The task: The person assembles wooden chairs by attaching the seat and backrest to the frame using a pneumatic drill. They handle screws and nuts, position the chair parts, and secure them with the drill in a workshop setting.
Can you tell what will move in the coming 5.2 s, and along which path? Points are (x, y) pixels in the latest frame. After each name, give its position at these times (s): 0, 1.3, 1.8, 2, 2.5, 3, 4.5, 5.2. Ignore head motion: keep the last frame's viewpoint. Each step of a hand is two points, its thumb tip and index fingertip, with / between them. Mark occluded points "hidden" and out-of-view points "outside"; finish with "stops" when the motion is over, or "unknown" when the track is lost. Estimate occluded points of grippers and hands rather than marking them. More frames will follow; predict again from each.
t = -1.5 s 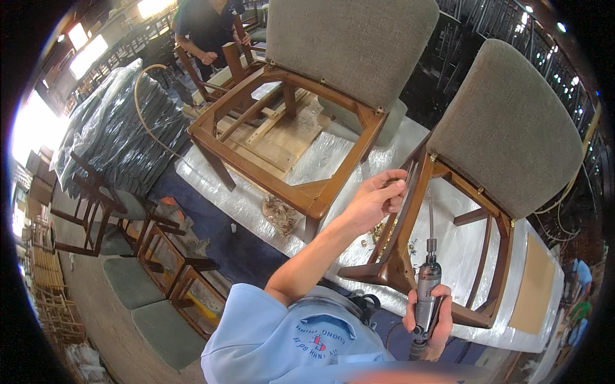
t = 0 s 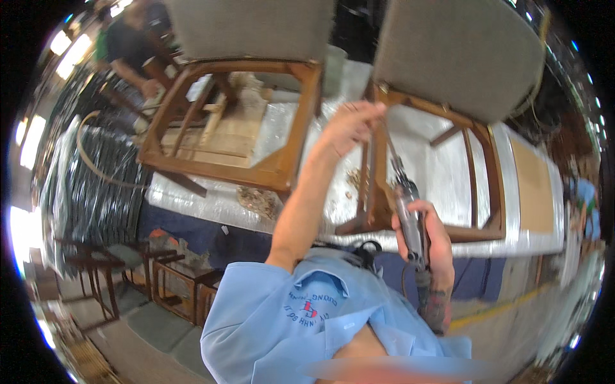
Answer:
grey pneumatic screwdriver: (410, 216) (398, 161) (394, 156) (393, 152) (392, 152) (440, 199) (511, 222) (509, 211)
left hand: (380, 107)/(378, 115) (381, 92)/(370, 106) (378, 94)/(368, 109) (378, 94)/(367, 109) (379, 90)/(374, 104) (336, 100)/(342, 96) (490, 138)/(485, 143) (491, 128)/(484, 140)
right hand: (433, 211)/(407, 206) (409, 135)/(394, 139) (405, 129)/(391, 135) (404, 124)/(389, 131) (404, 123)/(389, 126) (452, 178)/(435, 177) (518, 213)/(507, 213) (518, 200)/(506, 197)

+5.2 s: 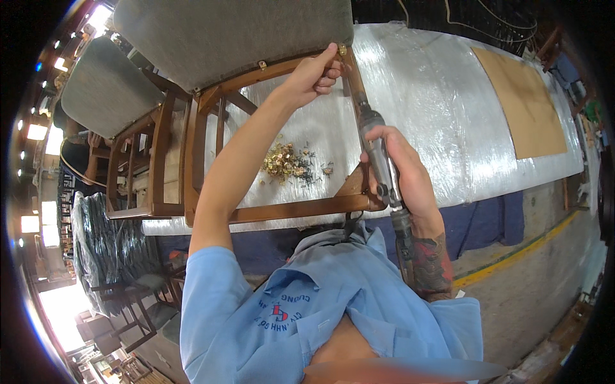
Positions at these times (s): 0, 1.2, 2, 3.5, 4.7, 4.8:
grey pneumatic screwdriver: (380, 158) (367, 123) (344, 116) (309, 160) hidden hidden
left hand: (337, 49)/(342, 69) (344, 54)/(336, 66) (342, 55)/(336, 65) (271, 74)/(276, 75) (282, 73)/(283, 77) (282, 73)/(282, 77)
right hand: (393, 134)/(368, 137) (376, 90)/(359, 100) (353, 81)/(338, 95) (308, 129)/(295, 139) unknown

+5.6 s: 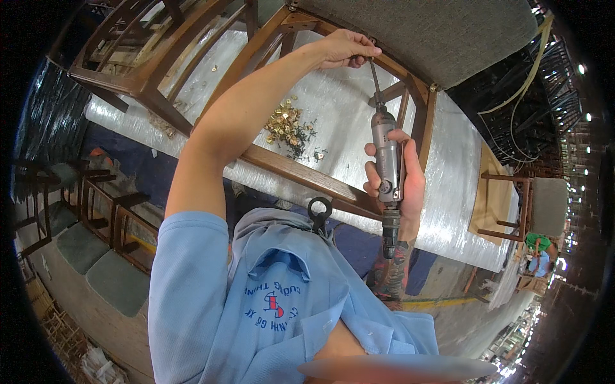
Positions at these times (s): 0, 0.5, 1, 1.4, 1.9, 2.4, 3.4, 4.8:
grey pneumatic screwdriver: (386, 158) (371, 138) (367, 121) (367, 112) (364, 110) (362, 101) (379, 108) (232, 96)
left hand: (381, 53)/(374, 52) (360, 36)/(360, 55) (374, 52)/(362, 59) (373, 52)/(362, 59) (373, 51)/(358, 56) (369, 49)/(353, 58) (362, 64)/(356, 64) outside
right hand: (414, 142)/(392, 134) (394, 122)/(371, 115) (388, 97)/(369, 92) (388, 90)/(368, 86) (387, 90)/(367, 86) (384, 75)/(369, 79) (396, 78)/(375, 74) (241, 68)/(223, 79)

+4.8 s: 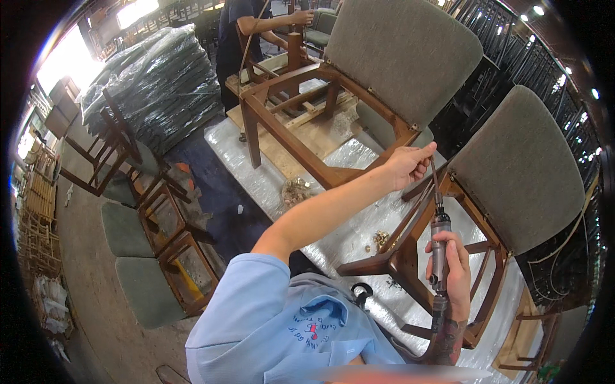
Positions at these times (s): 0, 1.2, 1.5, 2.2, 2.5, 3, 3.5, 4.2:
grey pneumatic screwdriver: (440, 254) (496, 277) (504, 268) (535, 324) (537, 303) (530, 289) (547, 263) (545, 248)
left hand: (434, 145)/(430, 158) (498, 247)/(484, 268) (502, 243)/(491, 271) (530, 299)/(506, 311) (523, 295)/(506, 297) (527, 259)/(507, 273) (484, 239)/(484, 240) (475, 244)/(471, 248)
right hand: (453, 241)/(435, 239) (506, 358)/(529, 314) (482, 334)/(495, 304) (533, 317)/(554, 315) (533, 285)/(549, 290) (522, 270)/(536, 276) (534, 251)/(546, 248) (541, 243)/(541, 238)

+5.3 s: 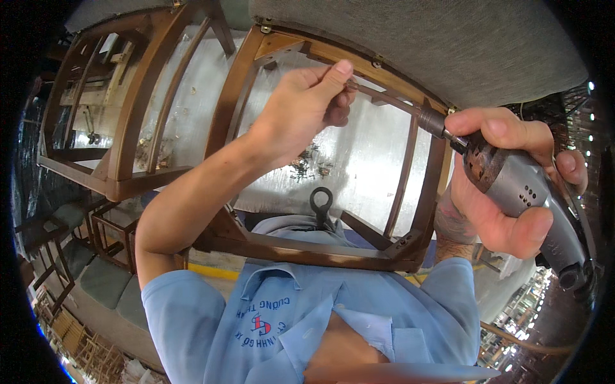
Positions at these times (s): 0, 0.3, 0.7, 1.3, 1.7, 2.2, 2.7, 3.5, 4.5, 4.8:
grey pneumatic screwdriver: (527, 200) (530, 193) (523, 197) (522, 211) (521, 208) (524, 192) (521, 148) (398, 34) outside outside
left hand: (349, 63)/(352, 90) (351, 54)/(349, 89) (348, 53)/(347, 89) (349, 49)/(345, 90) (354, 53)/(349, 89) (353, 55)/(343, 89) (330, 40)/(340, 76) (346, 139)/(323, 136) (369, 150)/(345, 151) (361, 127)/(337, 129)
right hand: (552, 237)/(585, 155) (553, 232)/(587, 159) (547, 233)/(581, 155) (542, 248)/(579, 165) (541, 265)/(584, 181) (540, 220)/(577, 167) (503, 133)/(560, 158) (339, 14)/outside outside outside

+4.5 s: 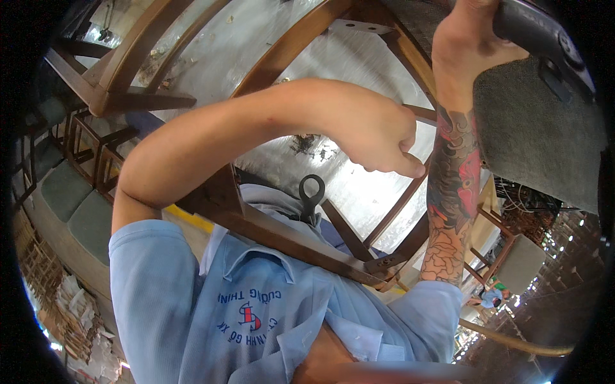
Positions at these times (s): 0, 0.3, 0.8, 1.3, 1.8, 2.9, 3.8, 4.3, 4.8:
grey pneumatic screwdriver: (538, 36) (538, 52) (493, 122) (427, 192) (450, 205) (457, 172) (568, 158) (554, 127) (550, 118)
left hand: (413, 175)/(381, 159) (417, 149)/(386, 134) (228, 232)/(221, 235) (291, 138)/(283, 133) (286, 138)/(285, 136) (335, 138)/(333, 123) (337, 140)/(337, 133) (338, 140)/(338, 140) (339, 149)/(338, 149)
right hand: outside outside (554, 176)/(553, 152) (494, 164)/(488, 160) (518, 181)/(496, 183) (474, 150)/(468, 153) (580, 144)/(581, 140) (550, 102)/(550, 101) (539, 87)/(544, 95)

